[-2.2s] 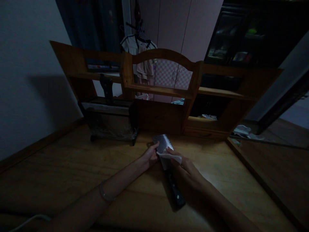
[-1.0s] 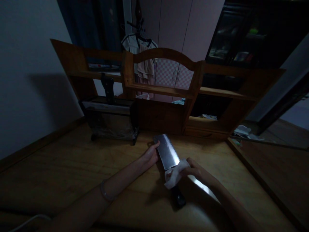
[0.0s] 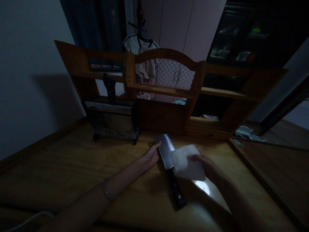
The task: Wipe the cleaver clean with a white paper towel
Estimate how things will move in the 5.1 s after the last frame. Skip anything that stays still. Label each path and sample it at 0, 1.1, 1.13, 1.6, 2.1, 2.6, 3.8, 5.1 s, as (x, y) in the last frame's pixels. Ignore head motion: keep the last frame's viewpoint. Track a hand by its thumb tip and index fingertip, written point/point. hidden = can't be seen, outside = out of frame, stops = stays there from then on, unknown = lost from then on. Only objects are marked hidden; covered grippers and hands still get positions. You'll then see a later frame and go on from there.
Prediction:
white paper towel: (187, 162) (173, 161) (174, 161) (173, 151) (167, 158) (166, 162) (172, 158) (172, 158)
left hand: (162, 142)/(167, 143) (161, 140)/(167, 141) (161, 140)/(167, 141) (163, 139)/(171, 143) (163, 139)/(173, 147) (168, 146)/(171, 150) (165, 142)/(170, 145) (164, 141)/(170, 144)
right hand: (190, 158)/(186, 158) (178, 164)/(170, 160) (179, 163)/(170, 160) (177, 161)/(170, 149) (175, 165)/(164, 160) (172, 169)/(165, 161) (180, 168)/(167, 154) (176, 161)/(168, 153)

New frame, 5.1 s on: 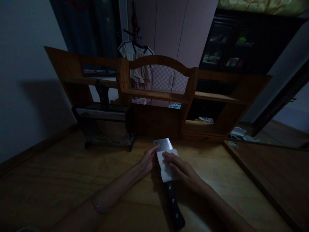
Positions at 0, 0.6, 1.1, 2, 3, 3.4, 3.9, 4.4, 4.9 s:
white paper towel: (168, 164) (166, 164) (167, 164) (167, 164) (168, 171) (168, 171) (168, 171) (167, 171) (170, 169)
right hand: (172, 168)/(164, 159) (171, 177)/(161, 161) (178, 181)/(161, 162) (180, 175)/(161, 159) (177, 182)/(161, 167) (179, 181)/(161, 169) (180, 180)/(163, 163) (178, 182)/(160, 166) (177, 179)/(162, 174)

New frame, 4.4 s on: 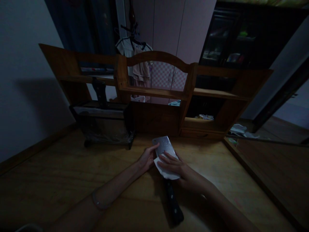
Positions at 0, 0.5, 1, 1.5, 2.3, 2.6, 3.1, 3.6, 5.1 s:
steel cleaver with black handle: (167, 172) (166, 172) (168, 172) (169, 176) (168, 177) (173, 183) (175, 191) (174, 187) (169, 181)
white paper towel: (167, 168) (169, 166) (182, 159) (171, 150) (166, 154) (167, 151) (168, 151) (175, 148) (172, 148)
left hand: (160, 145)/(165, 147) (159, 145)/(165, 146) (161, 148)/(165, 149) (162, 148)/(166, 150) (158, 141)/(170, 147) (168, 154)/(174, 155) (173, 176)/(175, 170) (172, 174)/(176, 163) (165, 165)/(170, 156)
right hand: (178, 178)/(159, 163) (176, 176)/(161, 171) (181, 162)/(173, 158) (178, 160)/(171, 150) (169, 166)/(162, 154) (170, 165)/(164, 152) (171, 163)/(165, 149) (176, 156)/(171, 146) (175, 157)/(169, 147)

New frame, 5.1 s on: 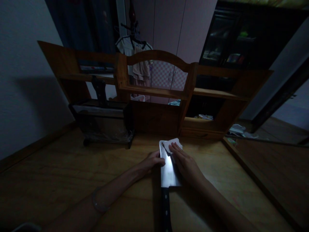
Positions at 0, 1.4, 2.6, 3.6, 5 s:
steel cleaver with black handle: (168, 180) (168, 181) (167, 181) (166, 181) (170, 188)
white paper towel: (172, 147) hidden (172, 148) (165, 154) (177, 154)
left hand: (165, 164)/(169, 156) (165, 165)/(169, 157) (166, 163)/(170, 156) (170, 171)/(174, 158) (172, 178)/(177, 161)

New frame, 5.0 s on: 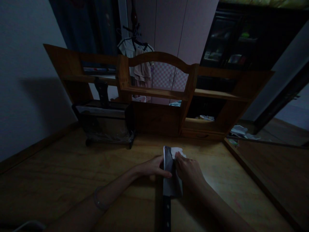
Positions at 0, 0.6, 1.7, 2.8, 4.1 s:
steel cleaver with black handle: (170, 189) (169, 189) (169, 177) (178, 175) hidden
white paper towel: (178, 155) (166, 154) (158, 148) (157, 145) (168, 160)
left hand: (172, 178)/(177, 161) (171, 177)/(175, 167) (160, 148)/(165, 150) (161, 146)/(159, 141) (171, 165)/(178, 155)
right hand: (179, 162)/(175, 155) (170, 168)/(163, 155) (167, 165)/(166, 152) (175, 155)/(169, 155) unknown

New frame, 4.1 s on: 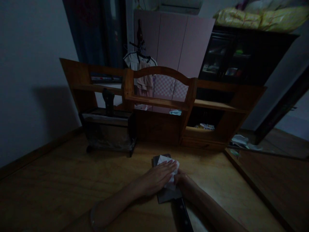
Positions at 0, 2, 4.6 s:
left hand: (171, 175)/(179, 165) (173, 176)/(176, 160) (174, 181)/(179, 165)

